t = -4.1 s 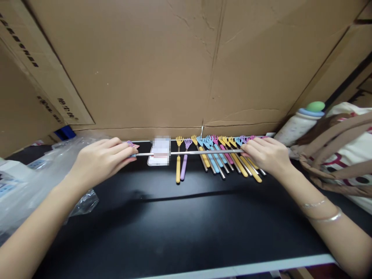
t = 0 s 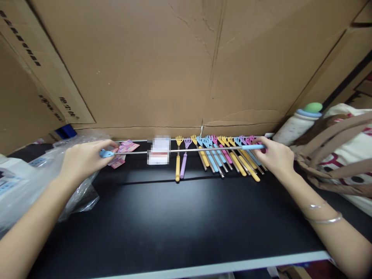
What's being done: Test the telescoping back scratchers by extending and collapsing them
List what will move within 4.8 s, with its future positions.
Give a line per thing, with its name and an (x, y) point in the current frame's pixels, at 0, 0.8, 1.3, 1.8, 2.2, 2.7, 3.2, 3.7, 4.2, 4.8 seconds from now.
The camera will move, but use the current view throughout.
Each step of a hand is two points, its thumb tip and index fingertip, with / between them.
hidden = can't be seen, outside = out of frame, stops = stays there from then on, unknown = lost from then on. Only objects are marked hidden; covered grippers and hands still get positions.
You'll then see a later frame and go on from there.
blue telescoping back scratcher: (186, 150) (187, 163) (188, 171) (188, 181) (188, 188) (191, 181) (194, 193) (193, 172) (194, 147) (193, 144)
left hand: (115, 151)/(113, 146) (140, 165)/(143, 162) (145, 171)/(150, 167) (154, 182)/(161, 178) (165, 187)/(170, 184) (167, 184)/(168, 179) (178, 197)/(182, 189) (159, 172)/(161, 168) (126, 150)/(129, 146) (99, 149)/(101, 145)
right hand: (255, 148)/(255, 144) (233, 160)/(232, 157) (226, 165)/(225, 165) (212, 183)/(215, 179) (204, 189)/(208, 184) (207, 182)/(210, 177) (201, 194)/(195, 185) (217, 170)/(219, 167) (255, 145)/(257, 143) (278, 144)/(279, 141)

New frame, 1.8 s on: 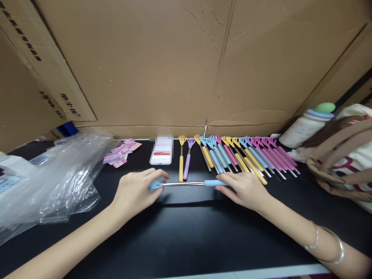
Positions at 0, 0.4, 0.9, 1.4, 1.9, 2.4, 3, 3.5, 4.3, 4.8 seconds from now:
blue telescoping back scratcher: (192, 184) (192, 190) (195, 183) (198, 196) (198, 174) (199, 148) (197, 145) (195, 153) (193, 155) (191, 155)
left hand: (157, 184)/(164, 179) (168, 189)/(174, 186) (171, 186)/(171, 181) (183, 200)/(186, 192) (162, 174)/(165, 170) (129, 150)/(131, 146) (100, 149)/(102, 144) (106, 158)/(104, 151) (103, 159)/(106, 156) (103, 157)/(109, 153)
right hand: (218, 186)/(220, 181) (209, 193)/(213, 187) (212, 185)/(215, 179) (206, 198)/(200, 188) (224, 173)/(225, 170) (263, 147)/(265, 145) (287, 146)/(288, 143) (276, 153)/(273, 149) (282, 156)/(280, 151) (278, 157)/(272, 152)

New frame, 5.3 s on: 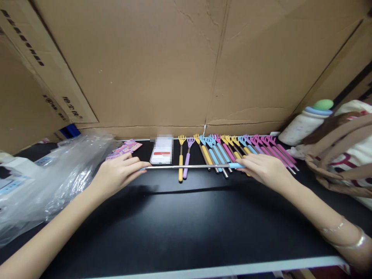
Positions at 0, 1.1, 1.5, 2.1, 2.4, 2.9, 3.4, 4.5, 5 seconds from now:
blue telescoping back scratcher: (192, 167) (193, 182) (196, 183) (196, 160) (196, 157) (196, 152) (194, 145) (190, 142) (188, 145)
left hand: (142, 170)/(148, 166) (182, 183)/(179, 181) (180, 180)/(174, 182) (140, 162)/(135, 162) (134, 158)/(129, 156) (124, 151)/(116, 155) (109, 148)/(103, 150) (103, 145)/(98, 136) (95, 147)/(92, 139)
right hand: (240, 168)/(238, 164) (202, 183)/(202, 180) (203, 183)/(212, 183) (243, 160)/(252, 159) (249, 157)/(259, 156) (260, 151)/(267, 150) (274, 145)/(281, 146) (283, 147)/(280, 143) (283, 145)/(283, 140)

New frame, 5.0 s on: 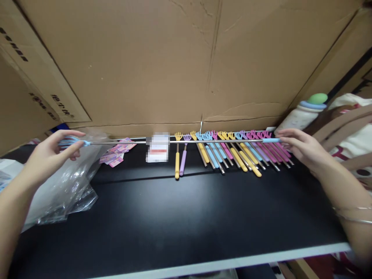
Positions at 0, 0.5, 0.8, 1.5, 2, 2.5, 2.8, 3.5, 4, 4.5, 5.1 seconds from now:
blue telescoping back scratcher: (184, 141) (183, 143) (186, 145) (186, 154) (199, 163) (191, 166) (190, 181) (188, 180) (188, 183) (186, 157) (185, 142)
left hand: (88, 146)/(84, 137) (84, 140)/(78, 138) (89, 141)/(83, 142) (119, 152)/(112, 149) (145, 173)/(142, 164) (139, 177)/(134, 168) (154, 193)/(155, 183) (153, 184)/(155, 175) (155, 185)/(157, 178) (126, 163)/(125, 154) (100, 150)/(99, 139)

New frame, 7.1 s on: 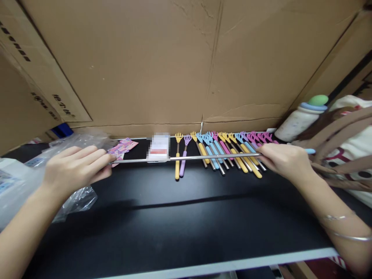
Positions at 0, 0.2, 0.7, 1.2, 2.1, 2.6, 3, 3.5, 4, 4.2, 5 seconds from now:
blue telescoping back scratcher: (189, 157) (188, 152) (188, 150) (189, 151) (190, 160) (194, 175) (187, 164) (185, 159) (187, 163) (190, 175) (190, 185)
left hand: (109, 159)/(104, 161) (89, 152)/(84, 152) (89, 153)/(83, 153) (93, 153)/(88, 154) (110, 161)/(112, 158) (142, 180)/(145, 177) (127, 167)/(130, 164) (122, 162)/(120, 154) (128, 165)/(125, 162) (144, 178)/(141, 175) (159, 188)/(155, 186)
right hand: (260, 153)/(265, 154) (276, 147)/(286, 151) (275, 145)/(286, 150) (276, 148)/(279, 149) (259, 154)/(264, 156) (235, 171)/(237, 172) (239, 166)/(241, 162) (244, 164)/(247, 161) (243, 164)/(243, 160) (232, 174)/(234, 171) (222, 184)/(225, 181)

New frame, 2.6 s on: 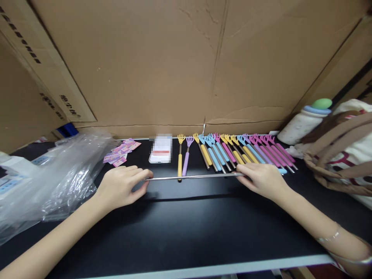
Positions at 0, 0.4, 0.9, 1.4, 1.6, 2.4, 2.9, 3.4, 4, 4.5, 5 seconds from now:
blue telescoping back scratcher: (196, 177) (190, 165) (188, 161) (190, 164) (192, 176) (193, 186) (195, 178) (193, 174) (195, 148) (192, 158) (192, 173)
left hand: (145, 180)/(148, 178) (131, 167)/(134, 164) (126, 162)/(124, 155) (132, 165)/(128, 162) (148, 178)/(144, 175) (162, 189)/(158, 186) (155, 183)/(162, 177) (150, 177)/(150, 172) (154, 150)/(151, 147) (155, 159)/(155, 156) (165, 174)/(167, 173)
right hand: (238, 173)/(240, 175) (242, 168)/(244, 164) (246, 166)/(250, 163) (245, 166)/(246, 163) (235, 177)/(236, 173) (225, 187)/(228, 183) (232, 179)/(229, 175) (234, 177)/(230, 172) (233, 151)/(234, 147) (226, 159)/(227, 158) (216, 172)/(215, 173)

